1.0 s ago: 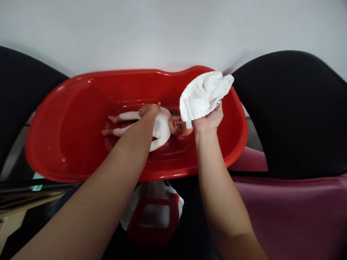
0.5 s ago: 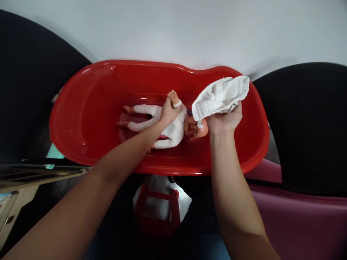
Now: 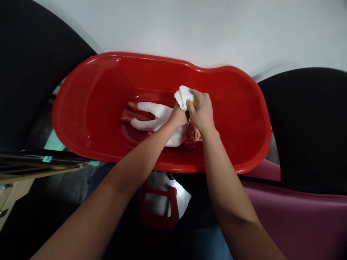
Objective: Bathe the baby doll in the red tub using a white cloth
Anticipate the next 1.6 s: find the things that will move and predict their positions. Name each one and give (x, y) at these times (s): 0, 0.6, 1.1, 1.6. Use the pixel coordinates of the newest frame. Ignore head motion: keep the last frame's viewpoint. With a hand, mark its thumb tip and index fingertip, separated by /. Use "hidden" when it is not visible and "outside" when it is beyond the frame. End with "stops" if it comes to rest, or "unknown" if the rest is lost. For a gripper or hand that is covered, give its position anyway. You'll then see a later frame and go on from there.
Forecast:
white cloth: (184, 97) (193, 105) (235, 89) (189, 98)
right hand: (186, 99)/(188, 91) (197, 94)/(199, 100) (242, 92)/(207, 88) (189, 100)/(191, 95)

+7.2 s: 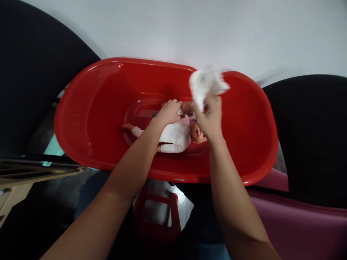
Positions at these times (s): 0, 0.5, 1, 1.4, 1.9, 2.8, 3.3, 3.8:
white cloth: (206, 85) (182, 109) (187, 118) (189, 108) (186, 113) (197, 108) (190, 111) (186, 115)
left hand: (183, 115)/(183, 110) (187, 117)/(193, 110) (187, 119)/(189, 116) (185, 117)/(187, 112) (182, 119)/(188, 114) (181, 112)/(182, 109) (183, 114)/(185, 111) (180, 122)/(183, 119)
right hand: (196, 101)/(198, 96) (185, 118)/(184, 100) (195, 103)/(192, 114) (185, 111)/(189, 105) (184, 115)/(188, 108) (195, 116)/(196, 112) (188, 111)/(190, 98) (185, 111)/(184, 105)

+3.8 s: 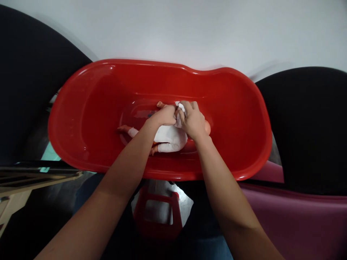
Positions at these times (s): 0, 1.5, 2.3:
white cloth: (180, 113) (181, 117) (183, 129)
left hand: (176, 120)/(178, 117) (175, 121)/(180, 118) (179, 113)/(177, 115)
right hand: (179, 109)/(179, 103) (182, 106)/(180, 107) (184, 100)/(185, 111)

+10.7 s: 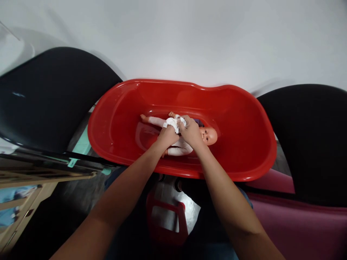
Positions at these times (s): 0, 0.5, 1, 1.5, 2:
right hand: (179, 120)/(176, 119) (186, 115)/(184, 122) (179, 118)/(178, 119) (185, 116)/(181, 123) (176, 124)/(173, 120)

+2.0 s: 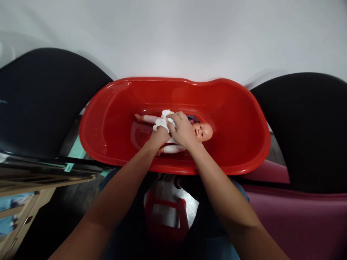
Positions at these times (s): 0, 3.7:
white cloth: (164, 121) (187, 111)
right hand: (169, 121)/(166, 118) (204, 127)/(193, 120)

